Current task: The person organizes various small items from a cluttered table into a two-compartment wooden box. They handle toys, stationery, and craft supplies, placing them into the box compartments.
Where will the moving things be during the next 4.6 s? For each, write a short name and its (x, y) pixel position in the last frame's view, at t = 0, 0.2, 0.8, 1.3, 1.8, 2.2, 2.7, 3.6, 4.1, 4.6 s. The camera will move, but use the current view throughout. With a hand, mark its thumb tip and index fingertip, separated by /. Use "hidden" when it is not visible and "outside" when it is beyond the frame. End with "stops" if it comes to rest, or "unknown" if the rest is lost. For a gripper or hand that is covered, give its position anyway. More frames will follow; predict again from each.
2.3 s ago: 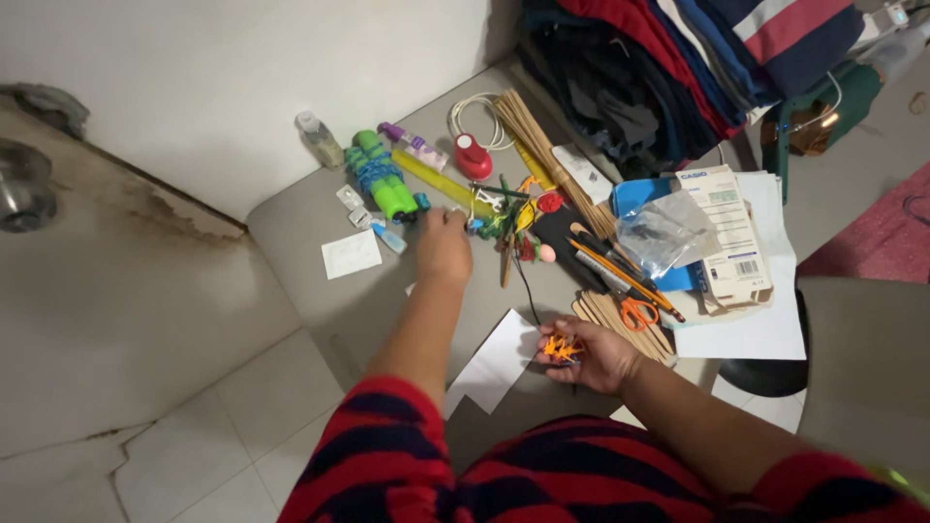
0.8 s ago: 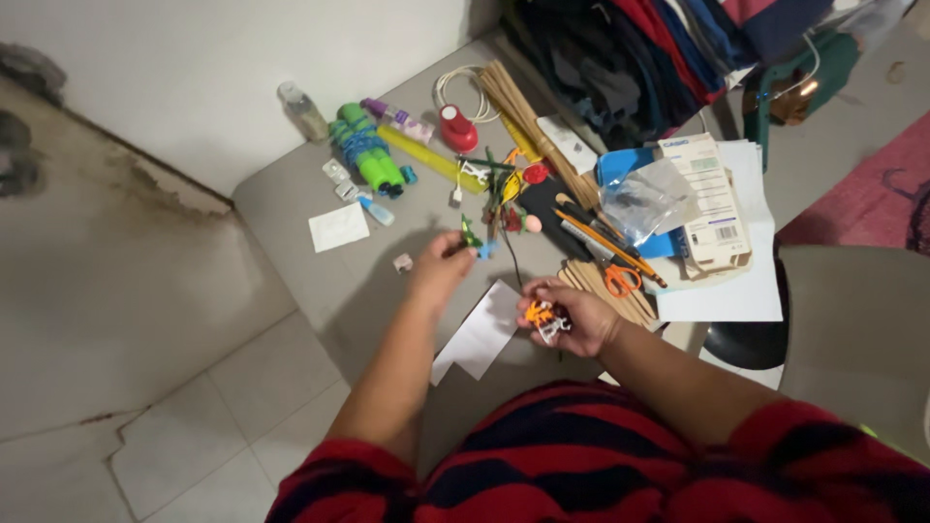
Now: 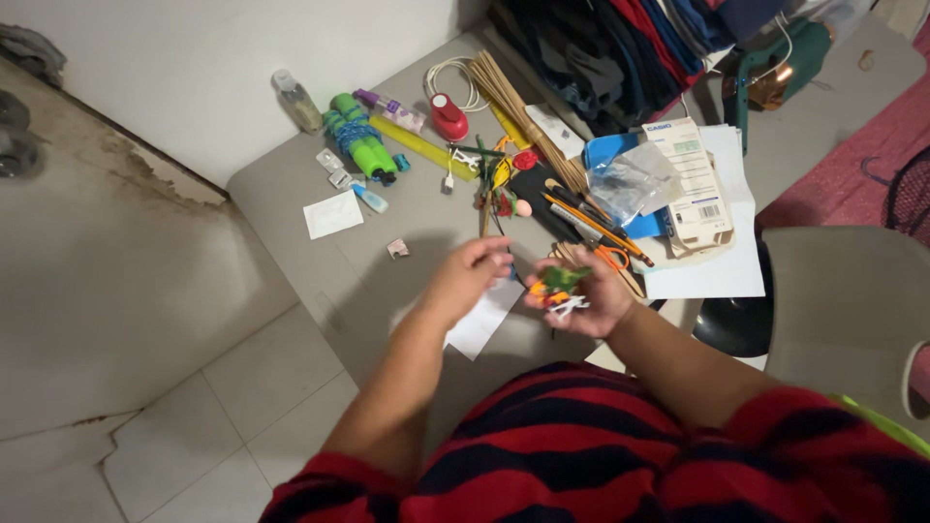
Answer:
bunch of small plastic toy animals: (559, 291) (596, 288) (560, 314) (546, 318) (551, 309) (549, 309) (551, 305) (562, 303) (575, 316) (575, 309)
yellow toy fish: (501, 173) (501, 173) (501, 173) (501, 173) (501, 173) (501, 173) (476, 218) (485, 212) (481, 191) (463, 187)
reddish-brown and green toy insects: (504, 205) (504, 205) (504, 205) (504, 205) (504, 205) (504, 205) (472, 250) (488, 253) stops
black cord: (498, 228) (498, 228) (498, 228) (498, 228) (498, 228) (498, 228) (480, 255) (499, 266) stops
long green stick: hidden hidden hidden hidden hidden hidden (463, 220) (494, 202) stops
left hand: (498, 259)/(507, 242) (490, 256)/(495, 244) (533, 269)/(535, 259) (448, 205)/(440, 182) (433, 205)/(433, 187) (480, 204)/(481, 174) (444, 237)/(440, 229) (448, 229)/(451, 220) (477, 197)/(479, 186) (511, 234)/(502, 230)
right hand: (581, 248)/(540, 264) (630, 248)/(581, 257) (570, 279)/(547, 289) (555, 274)/(525, 294) (559, 269)/(526, 288) (558, 271)/(527, 289) (558, 269)/(531, 284) (568, 266)/(542, 280) (588, 279)/(557, 290) (587, 276)/(556, 287)

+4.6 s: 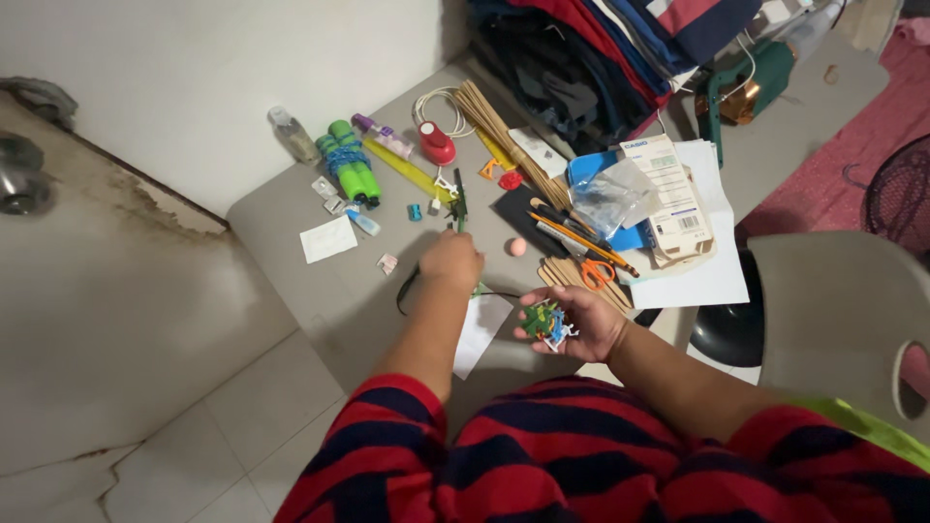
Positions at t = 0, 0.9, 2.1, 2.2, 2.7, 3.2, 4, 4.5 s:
yellow toy fish: (425, 212) (391, 209) hidden hidden hidden hidden (429, 234) (457, 278)
red toy crab: (510, 180) (510, 180) (510, 180) (510, 180) (510, 180) (510, 180) (473, 169) (490, 244)
orange toy animal: (490, 169) (490, 169) (490, 169) (490, 169) (490, 169) (462, 154) (456, 171) (474, 224)
white toy animal: (446, 185) (446, 185) hidden hidden (463, 148) (454, 139) (447, 167) (463, 220)
left hand: (478, 253)/(469, 250) (407, 199)/(405, 189) (416, 179)/(416, 173) (418, 191)/(423, 180) (466, 174)/(453, 169) (458, 179)/(440, 161) (460, 197)/(457, 201) (492, 238)/(487, 237)

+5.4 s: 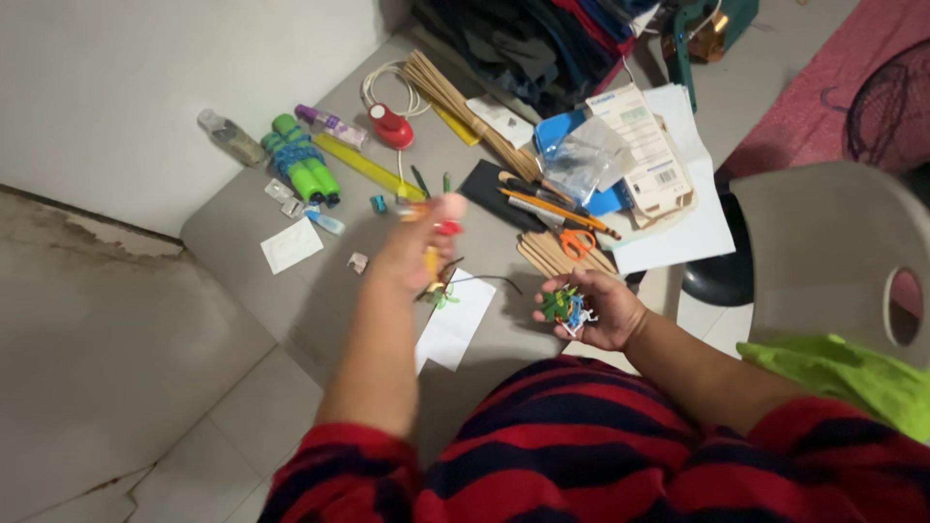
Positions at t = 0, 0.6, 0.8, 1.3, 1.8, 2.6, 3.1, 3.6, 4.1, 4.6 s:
bunch of small plastic toy animals: (567, 308) (577, 329) (580, 336) (611, 410) (581, 385) (710, 477) outside outside outside outside
yellow toy fish: (432, 264) (416, 281) (410, 287) (398, 300) (367, 286) (573, 399) outside outside outside outside
red toy crab: (448, 228) (428, 248) (423, 253) (410, 266) (374, 266) (633, 410) outside outside outside outside
orange toy animal: (416, 212) (421, 266) (453, 266) (370, 238) (340, 232) (614, 337) outside outside outside outside
white toy animal: (427, 246) (410, 263) (397, 259) (364, 250) (328, 239) hidden hidden hidden outside outside
small pink ball: (452, 206) hidden hidden hidden hidden hidden hidden hidden hidden outside
reddish-brown and green toy insects: (443, 288) (443, 288) (458, 260) (417, 251) (375, 240) (733, 461) outside outside outside outside
left hand: (442, 208)/(443, 205) (439, 265)/(435, 249) (451, 272)/(447, 259) (400, 235)/(396, 237) (365, 221)/(363, 233) (648, 373)/(642, 367) outside outside outside outside
right hand: (577, 269)/(550, 287) (586, 285)/(557, 302) (589, 293)/(558, 311) (636, 363)/(596, 374) (608, 334)/(568, 342) (771, 460)/(721, 427) outside outside outside outside

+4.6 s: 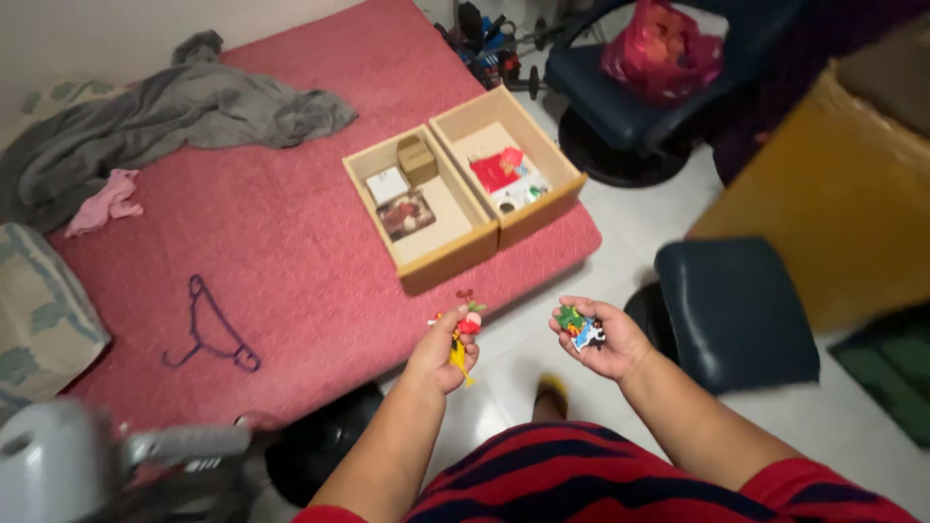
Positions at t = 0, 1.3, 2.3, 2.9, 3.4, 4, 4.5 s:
bunch of small plastic toy animals: (580, 328) (486, 158) (445, 243) stops
yellow toy fish: (459, 359) (436, 218) hidden hidden hidden (434, 247) (434, 247)
red toy crab: (468, 327) (434, 196) (437, 235) stops
orange toy animal: (437, 318) (414, 197) (424, 234) stops
small pink ball: (474, 318) hidden (439, 226) stops
reddish-brown and green toy insects: (468, 299) (428, 182) (437, 225) stops
left hand: (462, 308)/(469, 314) (428, 183)/(430, 187) (415, 223)/(413, 231) (442, 214)/(452, 220) (468, 199)/(470, 199) (479, 252)/(488, 254) (488, 177)/(490, 177)
right hand: (581, 309)/(565, 302) (484, 155)/(477, 161) (452, 199)/(446, 214) (486, 177)/(486, 191) (562, 173)/(557, 184) (588, 155)/(578, 164) (531, 148)/(525, 158)

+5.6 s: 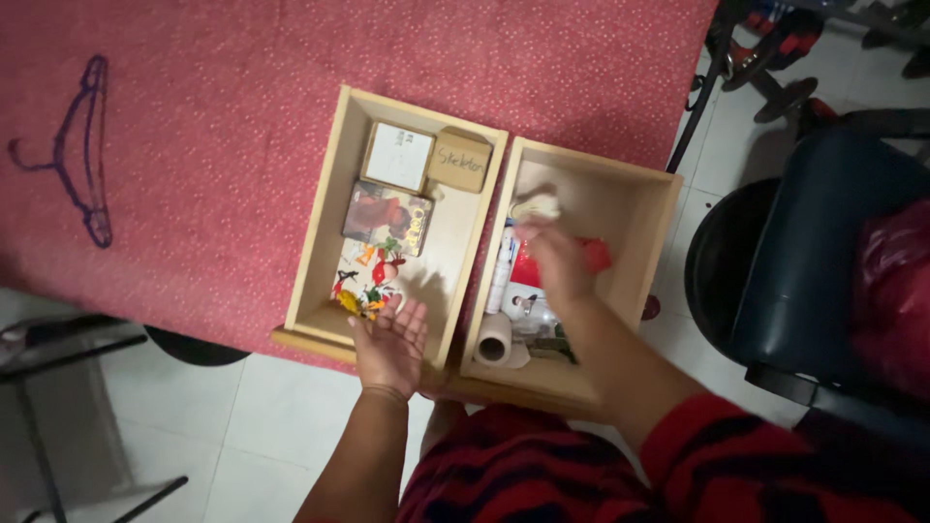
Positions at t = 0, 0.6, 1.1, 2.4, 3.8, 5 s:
small cream toy figure: (535, 208) (414, 328) (394, 401) hidden hidden hidden
left hand: (351, 315)/(402, 296) (311, 367)/(361, 337) (248, 521)/(268, 497) outside outside outside
right hand: (532, 233)/(524, 224) (406, 321)/(402, 314) (311, 468)/(303, 470) outside outside outside

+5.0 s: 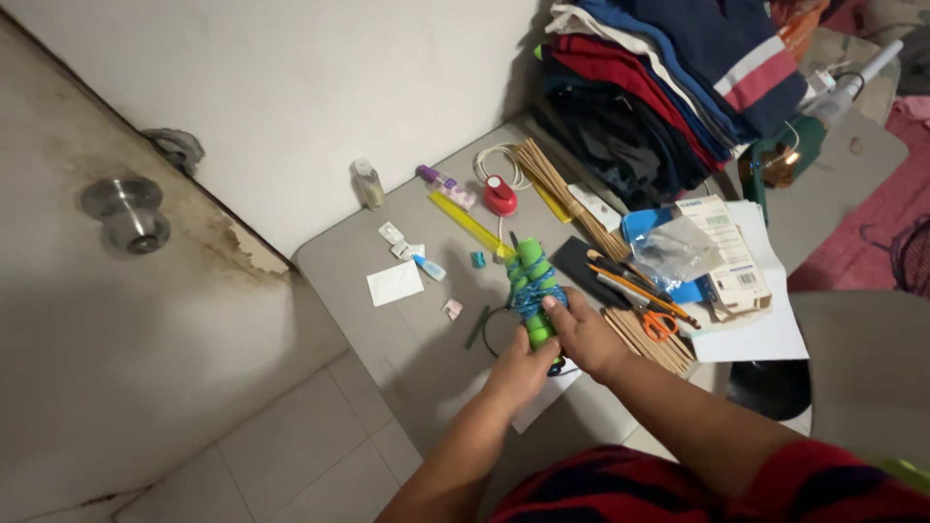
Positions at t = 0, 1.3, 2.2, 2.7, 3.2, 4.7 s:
green jump rope with blue cord: (533, 293) (624, 304) (711, 378) outside outside outside
red craft punch: (498, 195) (498, 218) (556, 307) (556, 307) hidden hidden
left hand: (556, 341)/(540, 326) (510, 217)/(500, 205) (751, 365)/(751, 362) outside outside outside
right hand: (546, 299)/(544, 293) (627, 312)/(611, 307) (731, 427)/(716, 384) outside outside outside

